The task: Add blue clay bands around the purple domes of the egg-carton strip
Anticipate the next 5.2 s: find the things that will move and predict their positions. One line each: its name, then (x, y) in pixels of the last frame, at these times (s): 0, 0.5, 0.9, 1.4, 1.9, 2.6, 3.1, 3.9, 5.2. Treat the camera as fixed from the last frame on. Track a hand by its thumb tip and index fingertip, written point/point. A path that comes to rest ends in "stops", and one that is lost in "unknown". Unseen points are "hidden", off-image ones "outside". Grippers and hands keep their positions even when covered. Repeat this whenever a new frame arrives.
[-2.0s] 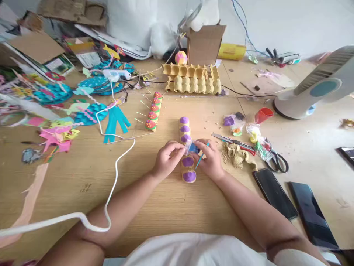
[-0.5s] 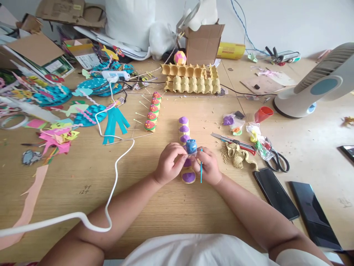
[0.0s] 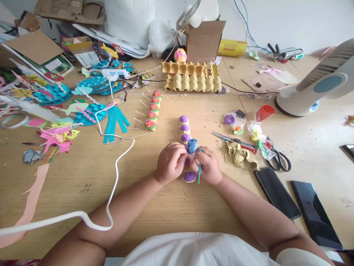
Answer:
small plastic bag of blue clay: (192, 146) (190, 146) (191, 154) (195, 152) (191, 154) (195, 153) (194, 154) stops
thin blue sculpting tool: (200, 168) (208, 163) (199, 161) (203, 161) (201, 165) (208, 163) (207, 164) (205, 164) (201, 163)
left hand: (186, 155)/(188, 156) (179, 147)/(179, 148) (183, 151)/(181, 155) (187, 158)/(187, 152) (182, 156)/(183, 157) (188, 155)/(190, 149) (190, 159)/(192, 151) (190, 155)/(191, 151) (187, 154)/(190, 151)
right hand: (191, 157)/(193, 162) (191, 156)/(198, 153) (185, 161)/(187, 147) (189, 159)/(191, 149) (186, 164)/(188, 151) (195, 160)/(190, 150) (194, 161)/(187, 143) (192, 161)/(186, 143) (190, 158)/(187, 140)

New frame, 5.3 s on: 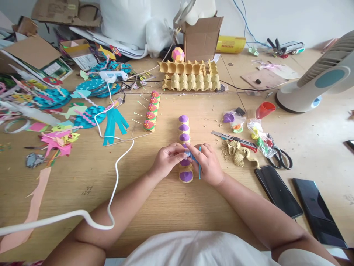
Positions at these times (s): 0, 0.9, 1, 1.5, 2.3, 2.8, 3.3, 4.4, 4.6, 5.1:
small piece of blue clay: hidden hidden hidden hidden hidden hidden (178, 138) (177, 149) (178, 154) (179, 154)
left hand: (187, 154)/(188, 152) (185, 154)/(185, 151) (185, 153)/(185, 152) (187, 156)/(188, 151) (184, 156)/(185, 154) (186, 153)/(186, 151) (187, 155)/(179, 138) (184, 153)/(178, 147) (183, 156)/(180, 151) (184, 157)/(180, 152)
right hand: (189, 157)/(184, 140) (192, 157)/(191, 142) (192, 157)/(191, 142) (191, 159)/(188, 144) (190, 161)/(188, 144) (190, 158)/(188, 142) (192, 154)/(192, 139) (191, 156)/(187, 143) (190, 158)/(186, 145) (187, 158)/(188, 154)

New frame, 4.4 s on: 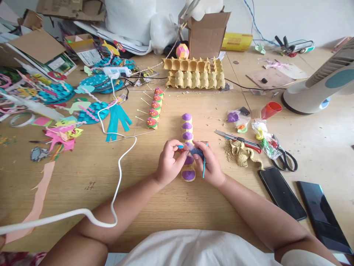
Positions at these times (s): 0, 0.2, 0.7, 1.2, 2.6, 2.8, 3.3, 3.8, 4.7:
small plastic bag of blue clay: (196, 152) (195, 154) (198, 154) (212, 142) stops
thin blue sculpting tool: (204, 163) (203, 163) (206, 161) (214, 149) (209, 167) (210, 167) (210, 167) (210, 166) (208, 163)
small piece of blue clay: (180, 147) (182, 152) (182, 153) (180, 141) (191, 155) (192, 155) (193, 154) (191, 157) (192, 154)
left hand: (187, 152)/(182, 146) (187, 155)/(184, 149) (187, 156)/(184, 150) (181, 143)/(180, 141) (191, 157)/(195, 152) (190, 156)/(194, 153) (187, 157)/(192, 151) (195, 160)/(191, 159) (175, 148)/(191, 156)
right hand: (194, 155)/(191, 142) (193, 157)/(190, 144) (191, 157)/(192, 153) (205, 139)/(205, 142) (194, 154)/(192, 159) (193, 157)/(189, 158) (193, 155)/(192, 157) (192, 157)/(195, 163) (192, 156)/(190, 151)

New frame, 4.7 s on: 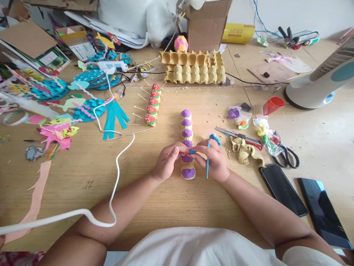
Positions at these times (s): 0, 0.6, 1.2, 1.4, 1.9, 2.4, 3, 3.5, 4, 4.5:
thin blue sculpting tool: (208, 161) (214, 157) (214, 158) (214, 158) (214, 158) (214, 158) (213, 164) (212, 164) (215, 161) (214, 162)
small piece of blue clay: (192, 151) (198, 145) (197, 146) (198, 146) (198, 146) (198, 146) (194, 151) (196, 151) (198, 150) (199, 150)
left hand: (174, 146)/(191, 154) (164, 141)/(189, 145) (188, 152)/(188, 152) (188, 152)/(187, 154) (188, 153)/(187, 155) (191, 156)/(190, 159) (190, 154)/(191, 156) (189, 155)/(188, 158) (189, 155)/(189, 157) (189, 154)/(192, 155)
right hand: (191, 154)/(190, 149) (197, 146)/(196, 146) (198, 145)/(197, 146) (197, 145)/(197, 148) (197, 145)/(197, 148) (198, 145)/(197, 148) (196, 153)/(195, 153) (194, 154)/(194, 152) (194, 156)/(197, 151) (193, 155)/(196, 150)

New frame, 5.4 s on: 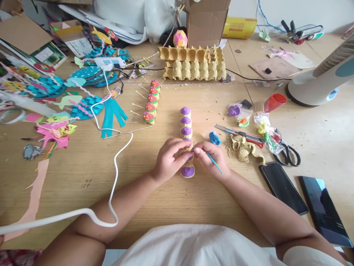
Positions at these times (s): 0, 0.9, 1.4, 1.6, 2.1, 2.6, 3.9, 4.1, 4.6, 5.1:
thin blue sculpting tool: (213, 162) (217, 163) (218, 166) (218, 173) (214, 185) (219, 184) (214, 192) (213, 190) (215, 192) (212, 191)
small piece of blue clay: (192, 151) (194, 150) (191, 155) (189, 162) (188, 176) (189, 174) (188, 177) (187, 178) (187, 178) (190, 180)
left hand: (191, 152)/(193, 143) (190, 153)/(191, 143) (193, 156)/(196, 152) (190, 163)/(194, 159) (188, 178)/(191, 176) (184, 175)/(189, 170) (187, 179)/(189, 176) (187, 180)/(189, 178) stops
right hand: (193, 149)/(193, 155) (197, 148)/(199, 161) (194, 157)/(193, 159) (190, 164)/(194, 169) (188, 180)/(192, 185) (194, 174)/(195, 183) (188, 182)/(187, 182) (189, 181)/(189, 181) (190, 180)/(194, 188) (188, 189)/(190, 181)

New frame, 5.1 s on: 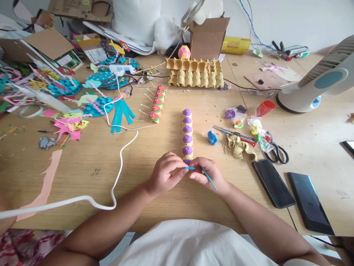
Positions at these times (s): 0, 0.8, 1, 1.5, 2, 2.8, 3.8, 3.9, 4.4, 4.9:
left hand: (187, 169)/(188, 168) (188, 170)/(190, 167) (188, 170)/(190, 168) (185, 168)/(184, 173) (185, 168)/(185, 172) (185, 168)/(187, 170) (183, 166)/(184, 168) (183, 166)/(181, 170) (183, 166)/(183, 166) (182, 166)/(180, 174)
right hand: (188, 175)/(189, 171) (189, 173)/(191, 175) (189, 172)/(191, 176) (190, 171)/(192, 181) (189, 171)/(198, 180) (190, 169)/(193, 175) (191, 167)/(191, 174) (191, 167)/(192, 176) (191, 166)/(189, 168) (193, 165)/(195, 178)

